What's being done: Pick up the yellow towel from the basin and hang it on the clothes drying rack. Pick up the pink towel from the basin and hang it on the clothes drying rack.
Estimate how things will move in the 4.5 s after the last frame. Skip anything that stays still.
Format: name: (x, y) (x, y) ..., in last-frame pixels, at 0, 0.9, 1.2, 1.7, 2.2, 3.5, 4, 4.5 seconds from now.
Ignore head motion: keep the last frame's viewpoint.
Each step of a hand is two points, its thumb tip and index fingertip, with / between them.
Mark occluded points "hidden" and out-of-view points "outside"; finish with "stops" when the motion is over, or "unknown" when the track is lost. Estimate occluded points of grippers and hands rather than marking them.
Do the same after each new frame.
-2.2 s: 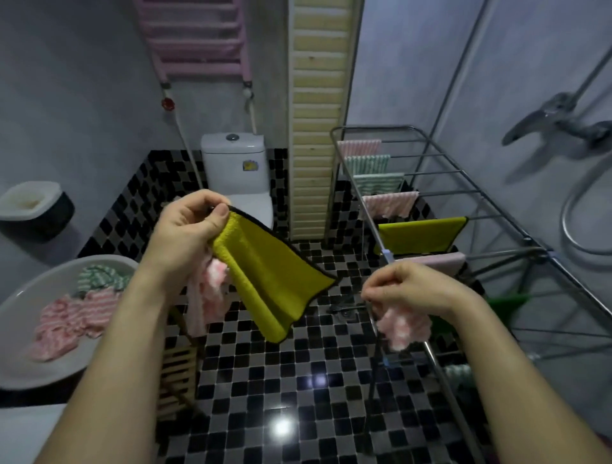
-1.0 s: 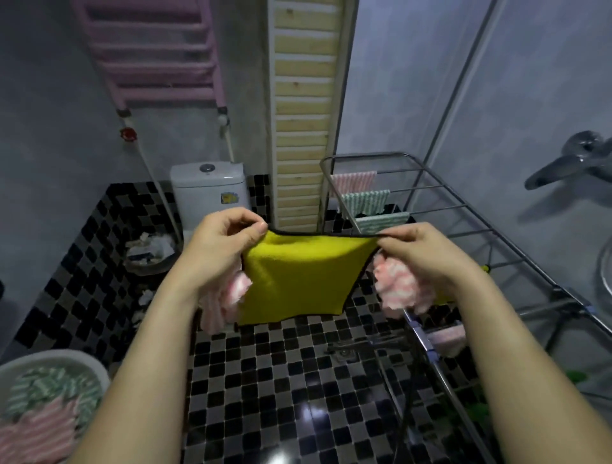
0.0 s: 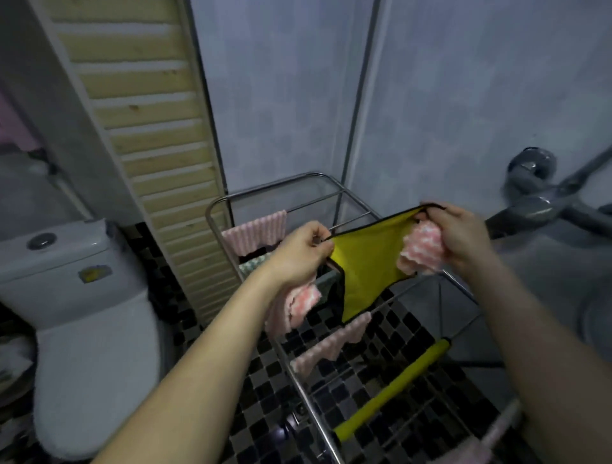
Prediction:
yellow towel with black trim: (373, 256) (351, 247) (366, 267) (366, 264) (360, 262) hidden (390, 255) (390, 255)
pink zigzag towel: (293, 306) (306, 278) (313, 291) (311, 295) (313, 285) (327, 276) (327, 280) (346, 273)
pink zigzag towel: (423, 248) (390, 246) (401, 271) (394, 261) (387, 264) (371, 274) (410, 308) (428, 317)
left hand: (331, 241)/(330, 244) (314, 237)/(314, 237) (344, 266)/(334, 271) (339, 255)/(334, 262) (340, 258)/(338, 262) (304, 265)/(330, 256) (314, 233)/(335, 236) (313, 264)/(334, 253)
right hand: (423, 212)/(418, 206) (390, 224)/(393, 215) (396, 245)/(397, 253) (399, 237)/(390, 247) (387, 242)/(381, 239) (348, 253)/(355, 247) (357, 279)/(358, 276) (425, 259)/(416, 264)

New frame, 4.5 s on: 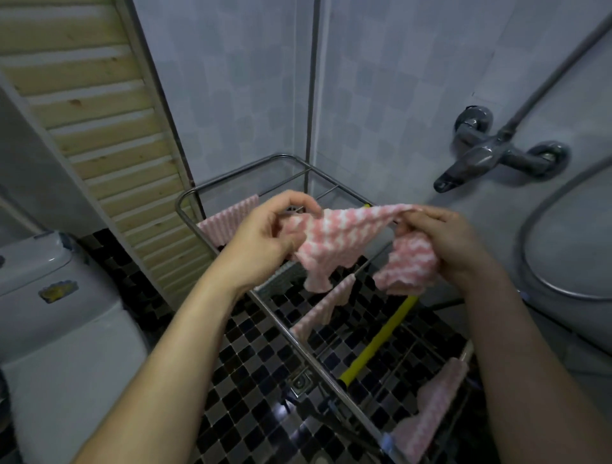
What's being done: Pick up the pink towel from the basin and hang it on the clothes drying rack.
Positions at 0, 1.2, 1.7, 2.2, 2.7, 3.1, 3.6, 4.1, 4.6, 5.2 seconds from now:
pink zigzag towel: (335, 237) (376, 265) (373, 267) (380, 259) stops
pink zigzag towel: (409, 264) (420, 261) (417, 254) (421, 246) (417, 254) (403, 266) (384, 261) (418, 283) (480, 292) (442, 269)
left hand: (304, 233)/(324, 218) (361, 257)/(356, 246) (361, 253)/(362, 256) (379, 251)/(381, 251) (398, 248)/(398, 252) (379, 242)/(384, 241) (312, 240)/(323, 240) (383, 262)/(386, 257) (448, 279)/(475, 273) (403, 279)/(412, 255)
right hand: (400, 215)/(393, 220) (408, 235)/(407, 236) (406, 230)/(406, 237) (416, 228)/(411, 226) (406, 235)/(400, 222) (385, 240)/(359, 245) (405, 237)/(379, 239) (421, 240)/(413, 243) (503, 235)/(497, 237) (460, 248)/(458, 239)

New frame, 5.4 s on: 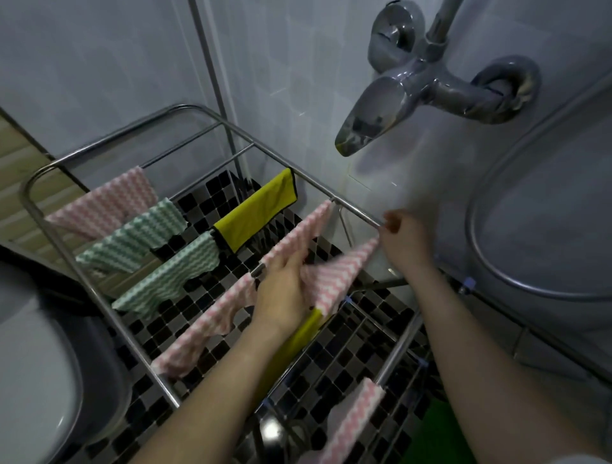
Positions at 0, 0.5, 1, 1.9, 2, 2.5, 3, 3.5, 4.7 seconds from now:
pink zigzag towel: (339, 273) (350, 272) (355, 266) (354, 275) (354, 276) (355, 275) (343, 288) (357, 280) hidden
yellow towel with black trim: (295, 344) hidden hidden hidden hidden hidden (320, 319) (270, 380) hidden
left hand: (301, 279)/(309, 248) (326, 312)/(330, 293) (328, 298)/(332, 295) (320, 307)/(330, 300) (318, 306)/(330, 297) (330, 321)/(340, 312) (315, 323)/(331, 297) (228, 402)/(244, 386) unknown
right hand: (382, 227)/(382, 217) (386, 233)/(387, 244) (320, 317)/(337, 325) (359, 279)/(365, 296) (376, 242)/(375, 264) (383, 236)/(388, 237) (356, 256)/(357, 246) (295, 315)/(288, 307) unknown

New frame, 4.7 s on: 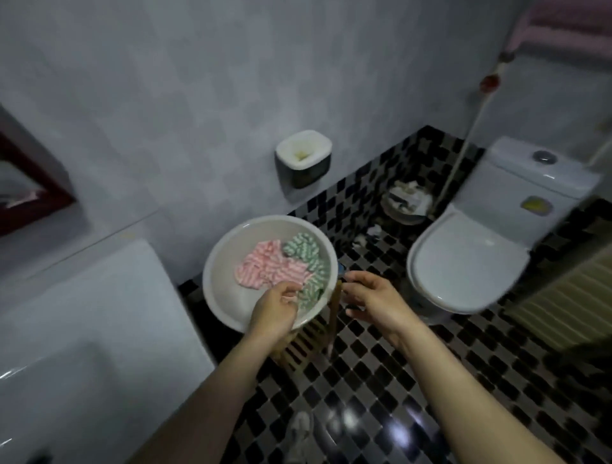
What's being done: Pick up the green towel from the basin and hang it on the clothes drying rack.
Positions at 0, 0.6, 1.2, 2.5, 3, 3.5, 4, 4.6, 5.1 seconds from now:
green zigzag towel: (306, 258) (290, 246) (274, 255) (314, 262) (363, 425) outside outside outside outside
pink zigzag towel: (289, 273) (289, 273) (267, 289) (289, 295) (315, 372) (405, 435) (460, 438) outside outside
left hand: (289, 302)/(304, 289) (256, 279)/(256, 268) (253, 277)/(255, 280) (296, 233)/(306, 240) (387, 347)/(397, 356) outside/(514, 436) (463, 459)/(499, 457) outside outside
right hand: (343, 282)/(340, 277) (298, 262)/(295, 238) (285, 266)/(281, 264) (344, 260)/(325, 264) (401, 379)/(383, 366) outside/(431, 420) outside outside outside

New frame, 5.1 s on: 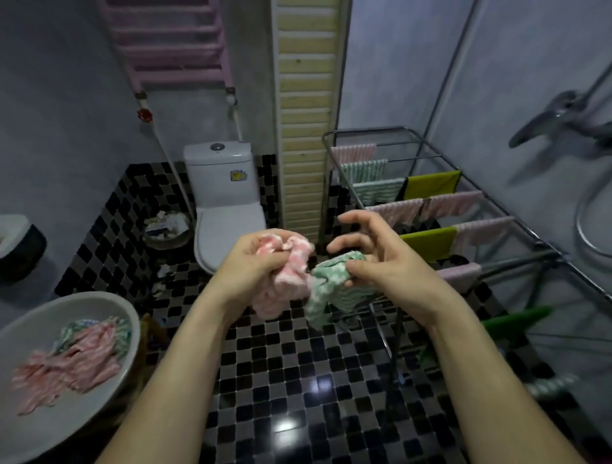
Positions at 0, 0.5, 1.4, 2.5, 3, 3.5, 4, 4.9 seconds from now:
green zigzag towel: (335, 285) (399, 387) outside outside outside outside outside outside
pink zigzag towel: (284, 273) (339, 363) outside outside outside outside outside outside
left hand: (298, 255)/(308, 247) (399, 321)/(387, 334) outside outside outside outside outside outside
right hand: (345, 263)/(334, 222) (403, 335)/(405, 274) outside outside outside outside outside outside

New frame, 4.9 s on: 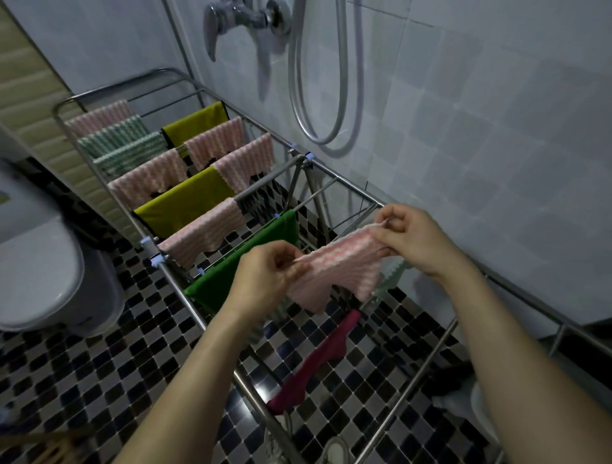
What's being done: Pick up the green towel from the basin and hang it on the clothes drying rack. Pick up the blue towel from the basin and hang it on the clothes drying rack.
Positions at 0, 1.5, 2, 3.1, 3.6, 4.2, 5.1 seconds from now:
pink zigzag towel: (339, 268) (346, 239) (347, 243) (338, 250) (357, 230) (357, 230) hidden
green zigzag towel: (273, 320) (273, 320) (273, 320) (273, 320) (280, 301) (245, 325) hidden
left hand: (309, 262)/(308, 261) (322, 243)/(325, 240) (320, 247)/(322, 242) (317, 256)/(320, 239) (253, 316)/(259, 301) (231, 330)/(234, 329) outside
right hand: (369, 232)/(372, 229) (361, 216)/(359, 226) (374, 207)/(368, 221) (354, 223)/(351, 210) (324, 256)/(319, 254) (288, 295)/(276, 290) outside

